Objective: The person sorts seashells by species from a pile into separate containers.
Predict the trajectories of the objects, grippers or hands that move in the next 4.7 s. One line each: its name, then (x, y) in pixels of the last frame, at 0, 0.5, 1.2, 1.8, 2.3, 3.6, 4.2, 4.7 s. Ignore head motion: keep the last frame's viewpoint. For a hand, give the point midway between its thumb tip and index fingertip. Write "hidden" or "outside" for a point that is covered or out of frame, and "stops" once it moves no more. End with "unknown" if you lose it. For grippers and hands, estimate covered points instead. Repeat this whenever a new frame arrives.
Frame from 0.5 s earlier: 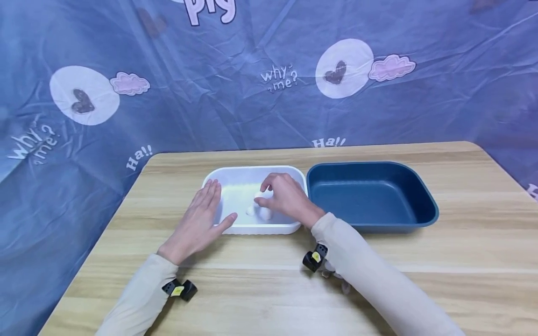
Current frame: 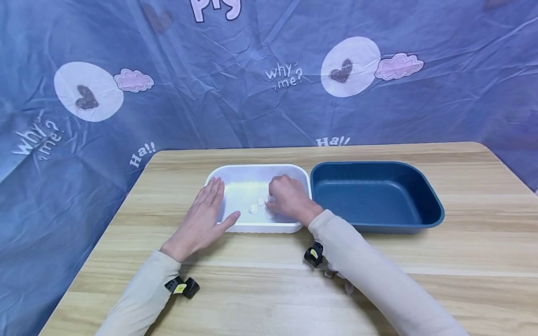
right hand: (276, 205) (273, 200) (325, 233) (347, 270) (348, 264) (345, 265) (349, 268) (347, 269)

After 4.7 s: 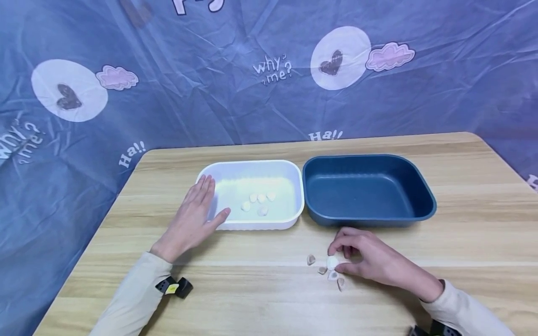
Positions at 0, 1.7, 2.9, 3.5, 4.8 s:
larger white seashell: (333, 262) (321, 267) (284, 244) (261, 215) (269, 199)
right hand: (339, 267) (328, 274) (290, 248) (267, 217) (280, 202)

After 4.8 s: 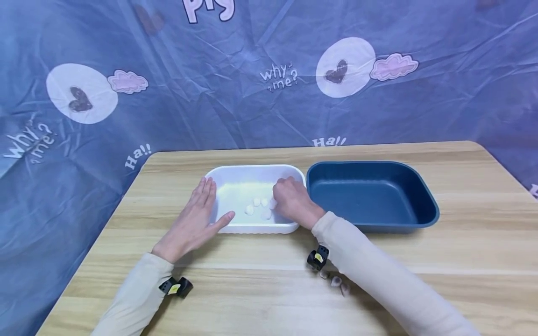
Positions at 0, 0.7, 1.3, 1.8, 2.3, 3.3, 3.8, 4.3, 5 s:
right hand: (285, 206) (286, 208) (289, 200) (374, 195) (403, 229) (353, 296) (355, 301) stops

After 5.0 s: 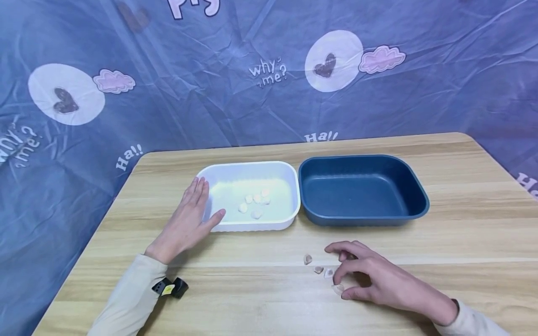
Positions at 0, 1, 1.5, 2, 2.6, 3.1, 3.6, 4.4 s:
tan ribbed seashell: (339, 289) (337, 295) (339, 284) (344, 230) (335, 204) stops
right hand: (345, 297) (344, 302) (347, 289) (352, 235) (344, 206) (340, 206) (339, 206) (351, 222)

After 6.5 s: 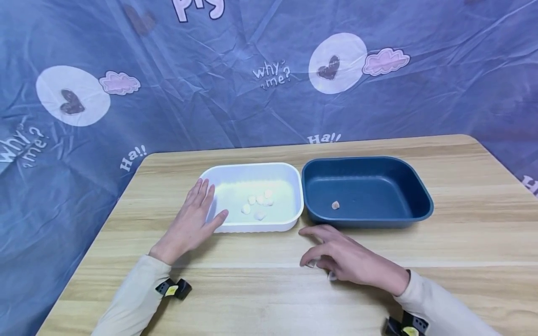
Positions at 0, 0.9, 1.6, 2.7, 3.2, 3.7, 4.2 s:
small brown seashell: (313, 263) (313, 268) (360, 210) (351, 205) stops
right hand: (315, 267) (319, 276) (364, 216) (358, 207) (357, 207) (369, 201) (377, 223)

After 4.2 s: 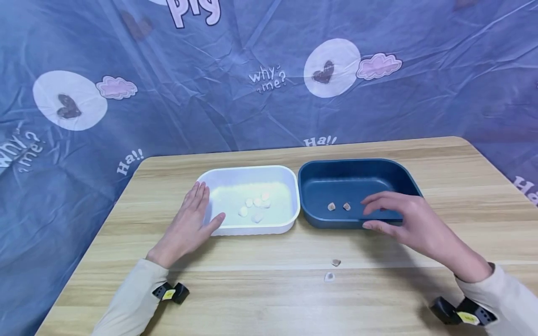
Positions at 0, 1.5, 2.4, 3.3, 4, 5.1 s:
white seashell with dark center: (330, 276) hidden (321, 277) (323, 275) (322, 276) (328, 262)
right hand: (372, 224) (338, 274) (323, 284) (327, 282) (327, 282) (334, 268)

